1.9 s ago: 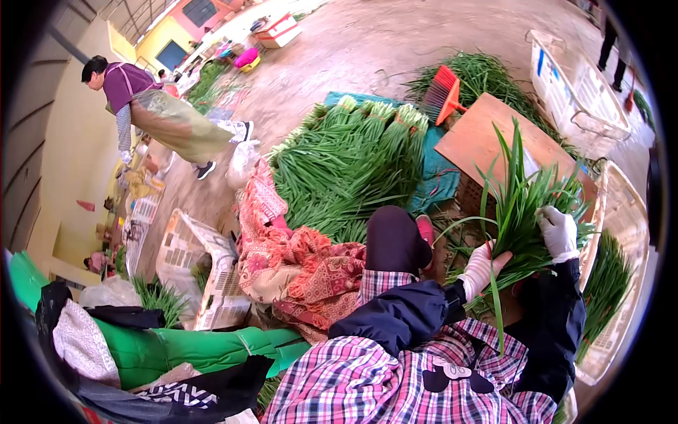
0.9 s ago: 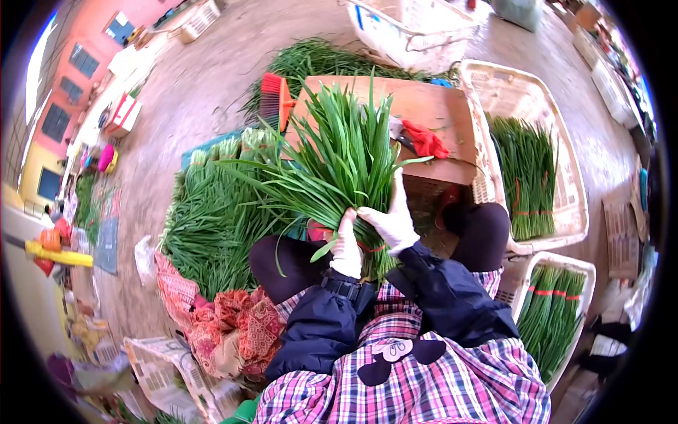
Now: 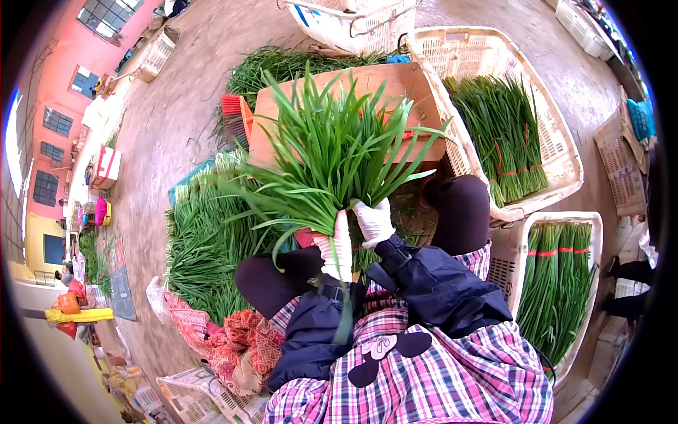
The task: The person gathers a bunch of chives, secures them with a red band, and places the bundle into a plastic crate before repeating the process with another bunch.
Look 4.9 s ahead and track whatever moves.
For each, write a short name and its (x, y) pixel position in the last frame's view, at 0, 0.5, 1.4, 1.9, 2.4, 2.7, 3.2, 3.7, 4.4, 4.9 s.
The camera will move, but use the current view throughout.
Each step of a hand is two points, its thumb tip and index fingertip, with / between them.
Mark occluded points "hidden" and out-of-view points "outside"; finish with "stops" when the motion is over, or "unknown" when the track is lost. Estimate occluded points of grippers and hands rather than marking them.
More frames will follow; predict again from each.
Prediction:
banded bunch of chives: (334, 172) (330, 176) (318, 183) (319, 183) (323, 179) (322, 180) (323, 179) (323, 182) (322, 177) (293, 188)
left hand: (340, 213)/(323, 205) (320, 202)/(318, 193) (322, 213)/(322, 207) (321, 235)/(316, 208) (325, 230)/(322, 207) (330, 229)/(329, 206) (331, 222)/(327, 212) (326, 209)/(328, 203) (304, 204)/(314, 197) (239, 194)/(264, 180)
right hand: (352, 201)/(356, 183) (348, 199)/(352, 180) (325, 229)/(316, 221) (348, 198)/(341, 190) (342, 182)/(336, 160) (339, 182)/(338, 168) (361, 159)/(362, 163) (348, 205)/(333, 190) (353, 221)/(350, 232) (359, 221)/(337, 179)

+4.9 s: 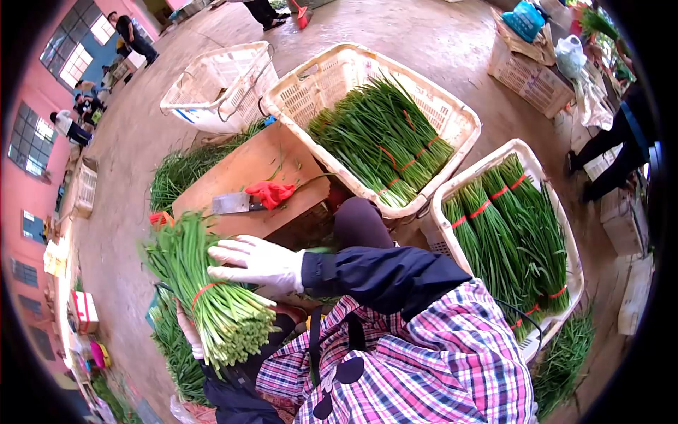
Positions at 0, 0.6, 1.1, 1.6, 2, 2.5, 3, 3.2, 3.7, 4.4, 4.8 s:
banded bunch of chives: (203, 284) (236, 156) (254, 166) (272, 112) (365, 86) (333, 139) (324, 148) (317, 139) hidden hidden hidden
left hand: (176, 301)/(189, 284) (136, 306)/(175, 291) (232, 146)/(183, 95) (275, 167)/(241, 134) (370, 102)/(349, 94) (235, 208)/(241, 208) (250, 211)/(255, 218) (240, 218)/(245, 225) (173, 313)/(181, 310) (238, 368)/(236, 368) (274, 378)/(282, 382)
right hand: (252, 289)/(212, 270) (246, 136)/(233, 112) (267, 124)/(264, 106) (300, 62)/(264, 64) (354, 58)/(342, 54) (325, 126)/(326, 117) (316, 136)/(324, 124) (312, 137)/(314, 117) (331, 148)/(327, 148) (284, 148)/(282, 137) (254, 221)/(251, 217)

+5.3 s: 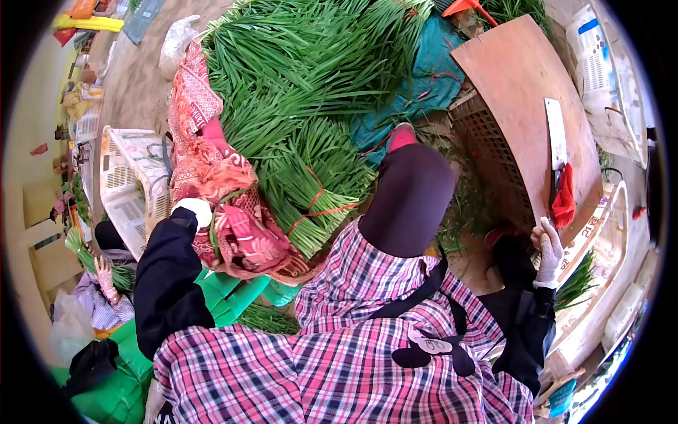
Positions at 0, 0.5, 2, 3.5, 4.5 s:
banded bunch of chives: (323, 170) (323, 170) (327, 164) (348, 10) (552, 298)
red patterned fringed cloth: (222, 196) (263, 261) stops
left hand: (218, 212)/(208, 212) (330, 207)/(334, 187) (320, 220)/(321, 201) outside (516, 258)/(538, 225)
right hand: (544, 234)/(543, 219) (532, 248)/(532, 234) (510, 254)/(510, 242) (522, 265)/(525, 246) (503, 360)/(499, 349)

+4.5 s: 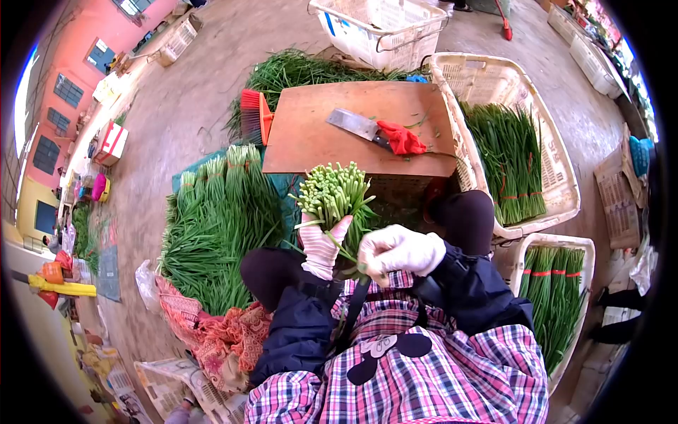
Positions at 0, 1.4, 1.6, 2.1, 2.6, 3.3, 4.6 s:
banded bunch of chives: (339, 207) (349, 227) (351, 226) (348, 229) (351, 233) (342, 230) (335, 232)
left hand: (348, 218)/(326, 193) (360, 228)/(344, 209) (355, 230)/(336, 210) (346, 239)/(335, 214) (348, 244)/(340, 218) (330, 243)/(332, 217) (330, 244)/(322, 216)
right hand: (369, 269)/(365, 268) (354, 196)/(355, 195) (384, 174)/(389, 177) (401, 231)/(394, 212) (367, 231)/(363, 222) (357, 226)/(352, 202) (345, 226)/(341, 195)

